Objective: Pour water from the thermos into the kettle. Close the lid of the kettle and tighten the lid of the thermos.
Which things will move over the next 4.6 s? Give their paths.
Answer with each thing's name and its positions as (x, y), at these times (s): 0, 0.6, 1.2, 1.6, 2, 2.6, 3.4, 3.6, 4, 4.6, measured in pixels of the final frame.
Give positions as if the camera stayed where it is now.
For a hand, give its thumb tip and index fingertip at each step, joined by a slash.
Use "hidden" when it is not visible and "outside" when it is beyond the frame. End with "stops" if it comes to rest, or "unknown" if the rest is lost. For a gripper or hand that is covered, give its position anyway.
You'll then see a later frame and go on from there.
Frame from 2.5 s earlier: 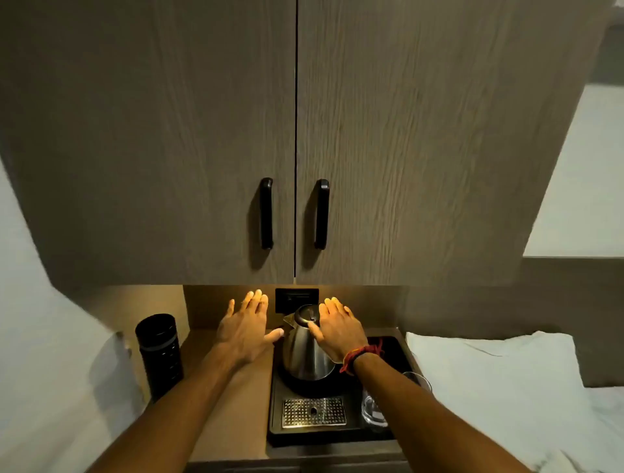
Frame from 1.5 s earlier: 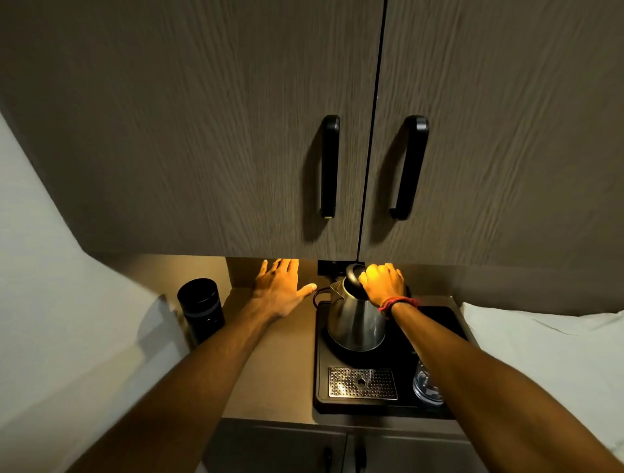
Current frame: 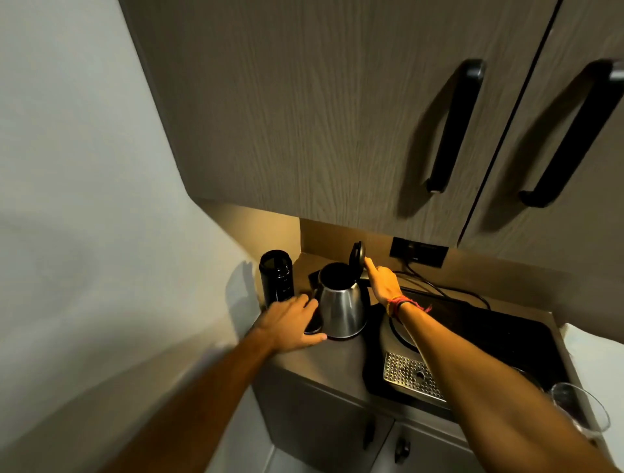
black thermos: (278, 283) (278, 283) (277, 303) (279, 293) (288, 285) (287, 281) (293, 298) (287, 299) (278, 297) (278, 297)
round black thermos lid: (313, 323) (306, 348) stops
left hand: (325, 333)/(311, 305) (299, 321)/(271, 320) (299, 294)/(280, 276) (309, 299)/(288, 271) (310, 293)/(295, 265) (309, 288)/(293, 260) (311, 292)/(291, 270) (304, 297)/(283, 274) (302, 267)/(271, 241) (333, 312)/(327, 261)
right hand: (367, 264)/(365, 265) (367, 277)/(368, 255) (364, 265)/(379, 251) (364, 263)/(382, 248) (365, 262)/(384, 250) (365, 262)/(383, 250) (359, 261)/(364, 248) (346, 262)/(352, 248) (337, 272)/(343, 258) (341, 278)/(346, 261)

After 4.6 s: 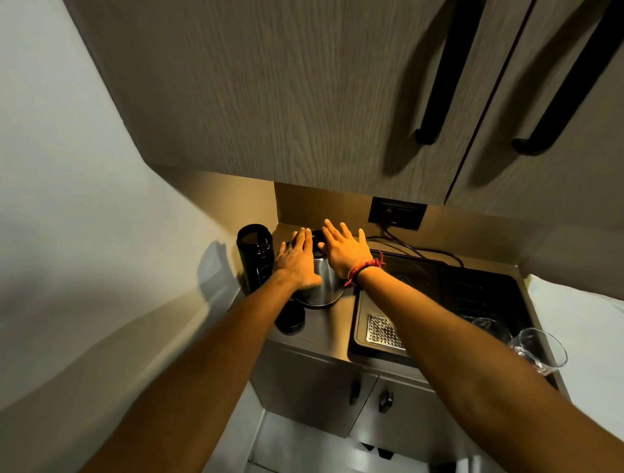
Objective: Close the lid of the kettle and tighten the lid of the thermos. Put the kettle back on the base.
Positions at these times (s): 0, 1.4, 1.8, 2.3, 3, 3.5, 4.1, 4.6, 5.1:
stainless steel kettle: (321, 275) (321, 275) (321, 275) (321, 275) (320, 270) (399, 256) (412, 269) (421, 269) (423, 273)
black thermos: (257, 261) (251, 276) (252, 275) (250, 278) (255, 262) stops
round black thermos lid: (291, 318) (255, 226) (250, 222) (250, 199) (250, 227) stops
left hand: (315, 280)/(306, 229) (234, 253)/(231, 229) (232, 253)/(224, 222) (256, 218)/(256, 200) (334, 271)/(313, 229) (423, 258)/(393, 214) (433, 274)/(405, 232) (437, 276)/(407, 237) (427, 271)/(412, 214)
right hand: (322, 246)/(325, 228) (251, 242)/(242, 212) (243, 245)/(229, 218) (292, 270)/(296, 199) (353, 252)/(356, 240) (441, 242)/(437, 233) (450, 254)/(448, 240) (475, 261)/(475, 237) (484, 258)/(482, 223)

